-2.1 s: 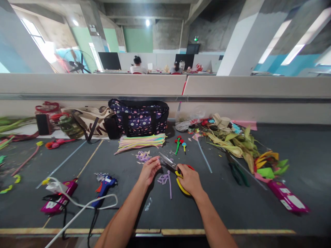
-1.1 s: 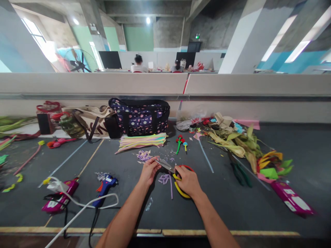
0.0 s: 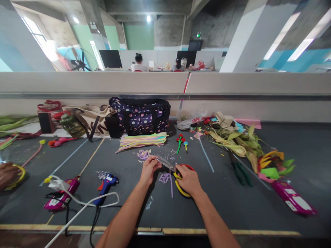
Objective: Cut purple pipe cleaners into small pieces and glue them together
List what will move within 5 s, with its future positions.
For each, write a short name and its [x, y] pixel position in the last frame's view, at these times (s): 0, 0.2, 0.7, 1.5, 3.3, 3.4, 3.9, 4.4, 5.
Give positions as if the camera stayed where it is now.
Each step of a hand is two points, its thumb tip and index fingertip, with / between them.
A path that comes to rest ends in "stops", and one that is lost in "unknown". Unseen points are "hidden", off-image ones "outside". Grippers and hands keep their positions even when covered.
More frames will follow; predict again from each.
scissors with red and yellow handles: [175, 171] [175, 171] [176, 171] [175, 171] [186, 164] stops
left hand: [159, 159]/[158, 159] [159, 159]/[157, 158] [160, 160]/[159, 159] [160, 160]/[158, 161] [138, 173]/[139, 168] [137, 174]/[138, 170] [141, 173]/[142, 170] [154, 178]/[157, 177] [162, 177]/[162, 177]
right hand: [180, 176]/[176, 169] [180, 176]/[175, 169] [180, 175]/[175, 169] [180, 175]/[176, 171] [187, 170]/[187, 164] stops

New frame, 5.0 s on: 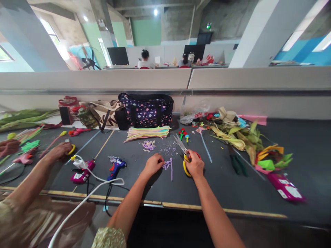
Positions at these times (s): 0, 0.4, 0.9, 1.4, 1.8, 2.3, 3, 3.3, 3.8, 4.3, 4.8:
scissors with red and yellow handles: [186, 153] [184, 155] [179, 158] stops
short purple pipe cleaner piece: [164, 163] [167, 150] stops
left hand: [163, 163]/[164, 163] [167, 150]/[166, 152] [164, 147]/[164, 147] stops
right hand: [187, 158]/[187, 153] [186, 160]/[185, 153] [182, 163]/[180, 155] [182, 164]/[179, 155] [182, 163]/[178, 156] [182, 163]/[178, 156] [182, 163]/[178, 156] [181, 164]/[177, 157] [182, 165]/[178, 160] [181, 165]/[179, 158] [182, 164]/[178, 157]

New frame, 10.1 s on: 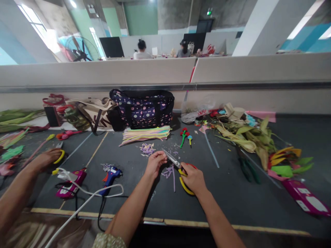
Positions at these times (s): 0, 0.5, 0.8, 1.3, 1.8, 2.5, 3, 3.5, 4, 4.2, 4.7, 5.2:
right hand: [185, 173]/[181, 168] [184, 172]/[182, 165] [185, 172]/[181, 165] [185, 173]/[181, 167] [184, 173]/[181, 167] [184, 173]/[181, 168] [184, 173]/[180, 168] [184, 174]/[180, 167] [184, 173]/[180, 167] [184, 174]/[180, 169] [186, 171]/[185, 165] [188, 170]/[186, 162]

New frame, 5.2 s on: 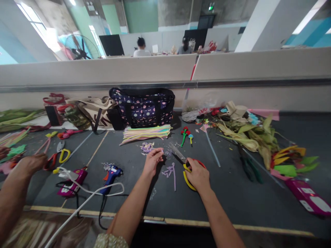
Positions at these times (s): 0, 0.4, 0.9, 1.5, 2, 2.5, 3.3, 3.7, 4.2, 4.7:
short purple pipe cleaner piece: [162, 151] [146, 147] hidden hidden hidden hidden hidden hidden hidden hidden
pile of small purple and cream pipe cleaner bits: [147, 147] [147, 147] [147, 147] [147, 147] [147, 147] [147, 147] [151, 149] [152, 151] [154, 157] [158, 159]
left hand: [163, 153]/[162, 149] [147, 150]/[146, 149] [134, 146]/[135, 144] [152, 152]/[155, 150] [167, 168]/[168, 168] [168, 168]/[171, 168] [153, 150]/[152, 143] [157, 154]/[159, 151] [148, 153]/[154, 149] [159, 158]/[162, 159]

